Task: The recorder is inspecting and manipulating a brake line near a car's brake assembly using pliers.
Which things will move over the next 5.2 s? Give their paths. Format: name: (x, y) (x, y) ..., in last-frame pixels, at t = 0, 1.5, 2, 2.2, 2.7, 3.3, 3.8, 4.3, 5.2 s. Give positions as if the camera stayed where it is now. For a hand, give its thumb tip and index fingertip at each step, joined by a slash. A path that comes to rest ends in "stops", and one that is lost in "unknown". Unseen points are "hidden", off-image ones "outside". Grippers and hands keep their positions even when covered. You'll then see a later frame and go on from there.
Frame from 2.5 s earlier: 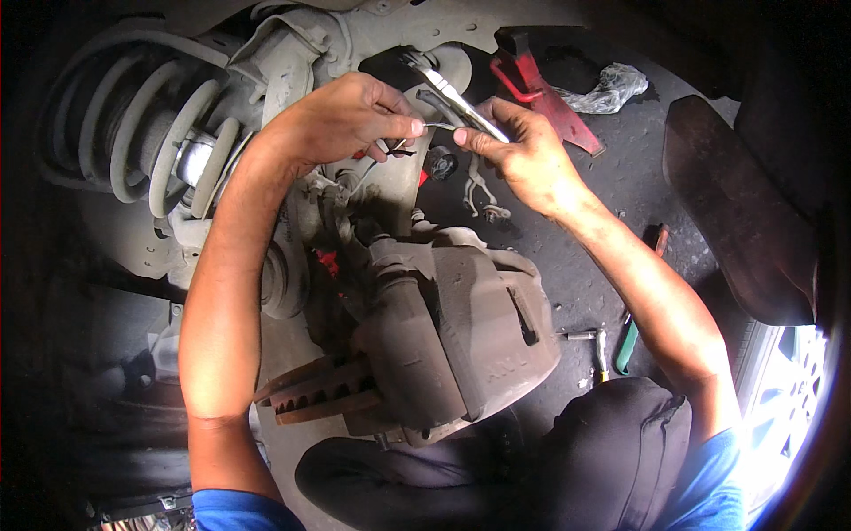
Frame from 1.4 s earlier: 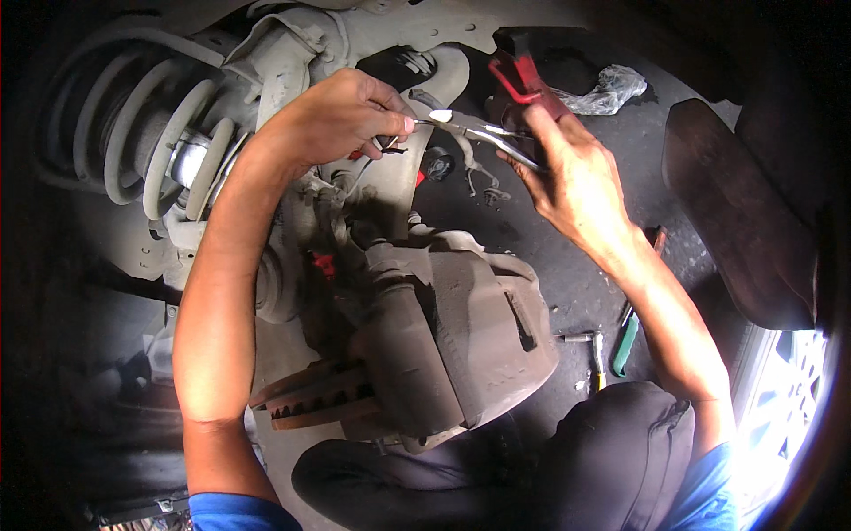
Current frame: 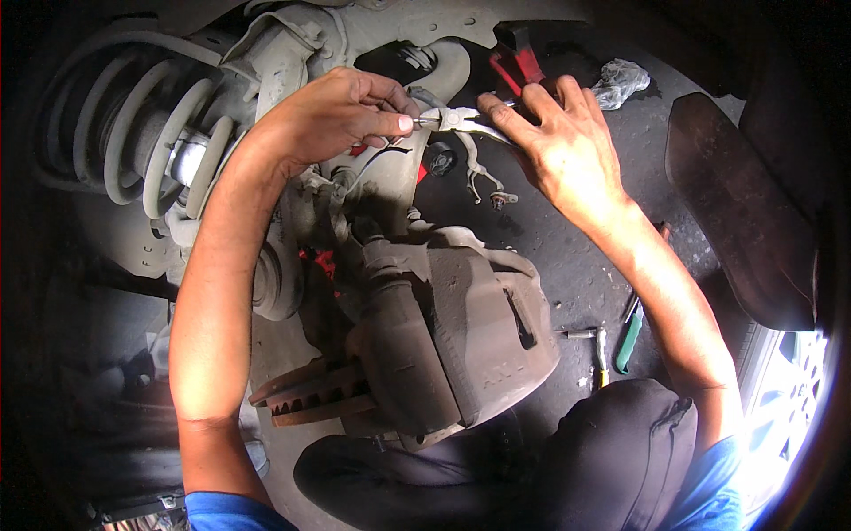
right hand: (525, 131)/(487, 101) (503, 138)/(500, 111) (509, 139)/(498, 108) (503, 136)/(493, 98) (500, 134)/(490, 96) (496, 135)/(496, 105) (489, 132)/(496, 101) (486, 133)/(494, 102) (498, 118)/(501, 102)

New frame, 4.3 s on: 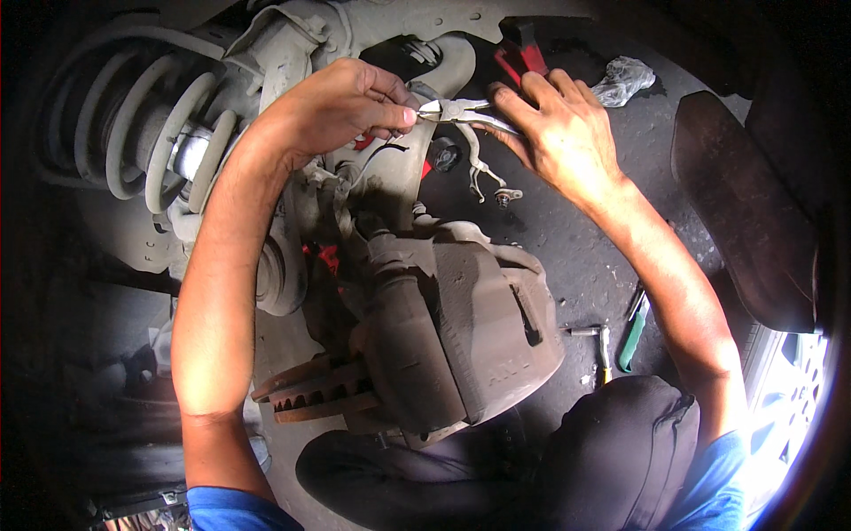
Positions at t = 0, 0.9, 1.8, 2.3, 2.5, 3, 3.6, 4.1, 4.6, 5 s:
silver cutting pliers: (473, 113) (477, 114) (479, 117) (483, 102) (456, 97) (458, 85) (460, 83) (465, 80) (463, 82) (477, 82)
grey sensor cable with bracket and wire ends: (469, 137) (468, 138) (471, 139) (469, 129) (439, 107) (449, 104) (453, 104) (455, 102) (461, 109) (489, 146)
left hand: (414, 122)/(406, 120) (415, 120)/(409, 118) (414, 123)/(408, 120) (419, 120)/(410, 114) (416, 120)/(409, 114) (427, 122)/(412, 123) (424, 122)/(419, 119) (422, 119)/(423, 113) (421, 126)/(421, 109) (410, 147)/(417, 131)
right hand: (494, 128)/(502, 98) (506, 113)/(509, 97) (509, 110)/(515, 101) (494, 123)/(498, 114) (459, 128)/(472, 122) (454, 124)/(461, 132) (457, 123)/(462, 131) (455, 118)/(462, 132) (447, 123)/(457, 133) (455, 119)/(461, 127)

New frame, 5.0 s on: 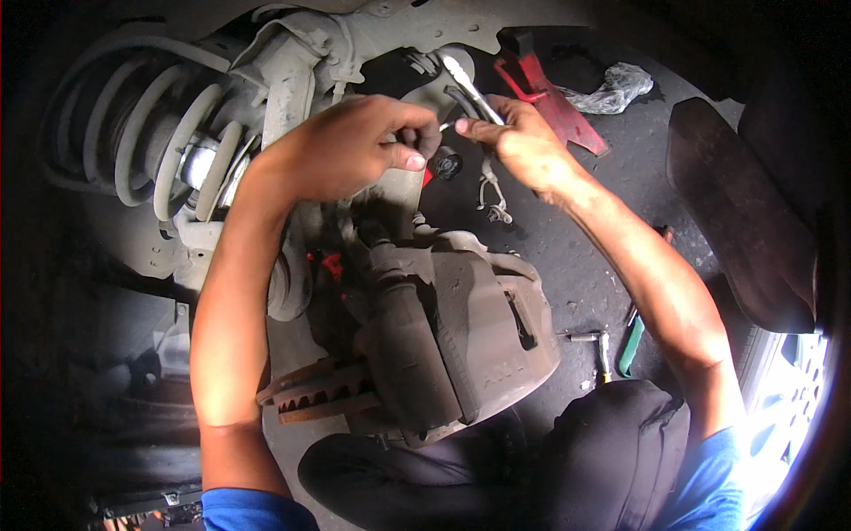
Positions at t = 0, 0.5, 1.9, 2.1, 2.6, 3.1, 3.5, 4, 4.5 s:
silver cutting pliers: (472, 93) (462, 106) (458, 101) (457, 101) (456, 103) (461, 99) (460, 100) (463, 99) (453, 96)
grey sensor cable with bracket and wire ends: (484, 157) (457, 126) (452, 122) (451, 123) (446, 125) (439, 162) (429, 165) (426, 160) (430, 157)
left hand: (407, 159)/(413, 142) (416, 157)/(407, 153) (410, 140)/(405, 139) (413, 145)/(405, 138) (413, 136)/(403, 136) (410, 132)/(400, 131) (414, 129)/(405, 132) (415, 130)/(405, 133) (408, 136)/(405, 130)
right hand: (450, 131)/(457, 138) (449, 144)/(455, 147) (442, 138)/(444, 143) (440, 138)/(440, 140) (435, 143)/(431, 138) (426, 142)/(427, 138) (425, 145)/(425, 140) (427, 137)/(425, 132) (433, 124)/(425, 130)

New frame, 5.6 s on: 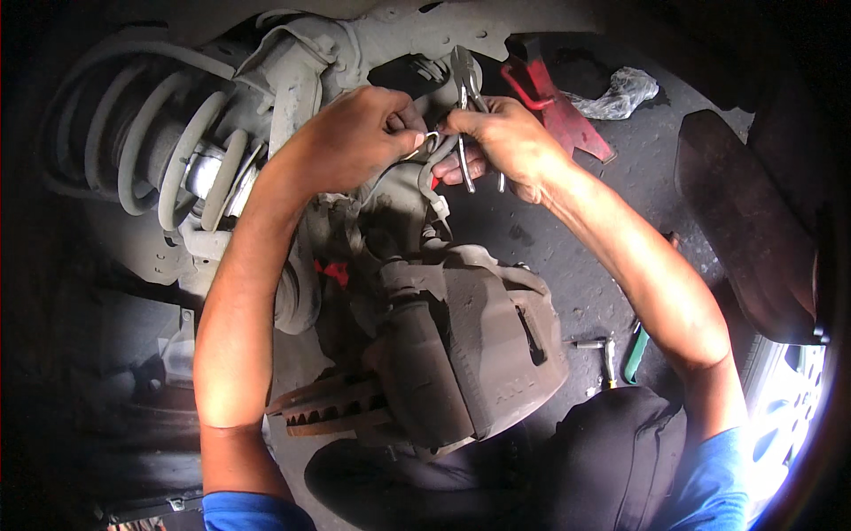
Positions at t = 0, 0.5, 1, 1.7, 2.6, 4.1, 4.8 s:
silver cutting pliers: (471, 98) (470, 95) (474, 94) (476, 102) (471, 103) (488, 104) (488, 149)
grey sensor cable with bracket and wire ends: (435, 159) (441, 156) (434, 156) (445, 167) (447, 169) (473, 161) (470, 160)
left hand: (415, 141)/(409, 132) (436, 132)/(418, 146) (428, 135)/(415, 142) (436, 127)/(425, 145) (437, 138)/(419, 151) (436, 143)/(430, 143) (420, 139)/(407, 145)
right hand: (445, 125)/(444, 138) (445, 127)/(441, 133) (446, 121)/(441, 135) (451, 131)/(442, 139) (447, 137)/(445, 148) (462, 129)/(463, 143) (530, 180)/(525, 141)

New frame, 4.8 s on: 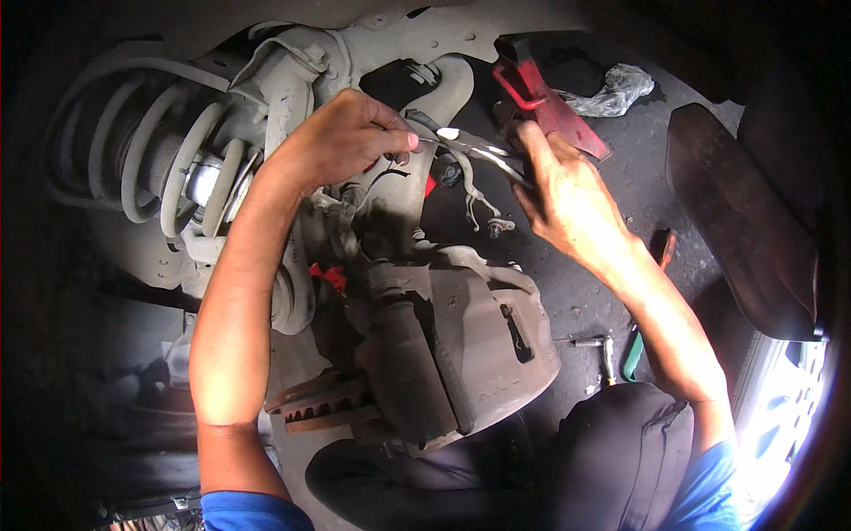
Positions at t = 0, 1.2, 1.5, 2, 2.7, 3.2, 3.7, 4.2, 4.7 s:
left hand: (414, 142)/(402, 148) (419, 137)/(417, 139) stops
right hand: (524, 180)/(517, 141) (506, 170)/(504, 150) (506, 170)/(506, 151) (501, 171)/(501, 151) (499, 172)/(499, 151) (500, 171)/(502, 150) (500, 166)/(504, 139) (508, 151)/(513, 134) (514, 144)/(516, 135)

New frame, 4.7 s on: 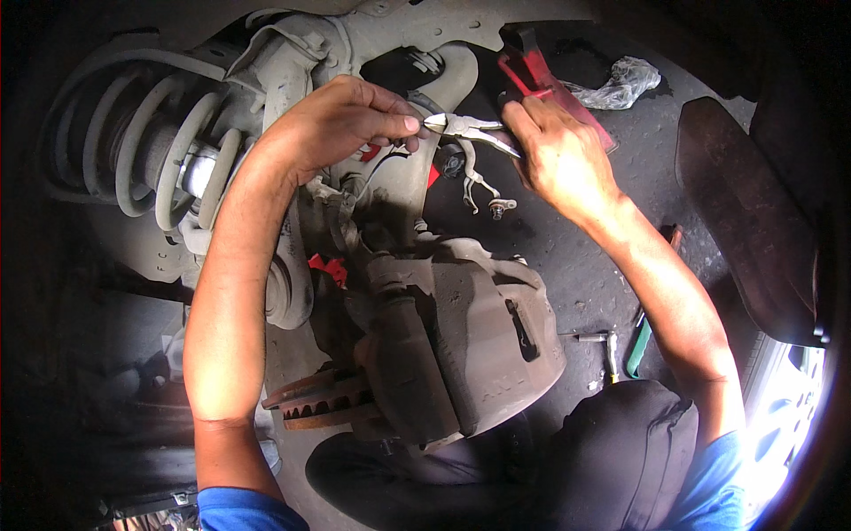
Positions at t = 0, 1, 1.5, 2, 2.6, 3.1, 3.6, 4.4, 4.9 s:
silver cutting pliers: (479, 130) (485, 129) (481, 123) (477, 125) (476, 123) (479, 113) (525, 161) (571, 292) (571, 292)
grey sensor cable with bracket and wire ends: (468, 149) (470, 145) (473, 142) (472, 144) (471, 144) (469, 138) (457, 134) (457, 142) (447, 144)
right hand: (517, 135)/(518, 125) (520, 144)/(517, 109) (518, 139)/(511, 95) (517, 137)/(508, 100) (525, 128)/(508, 104) (525, 131)/(521, 95) (547, 198)/(555, 182) (441, 124)/(438, 129) (434, 111)/(424, 117)

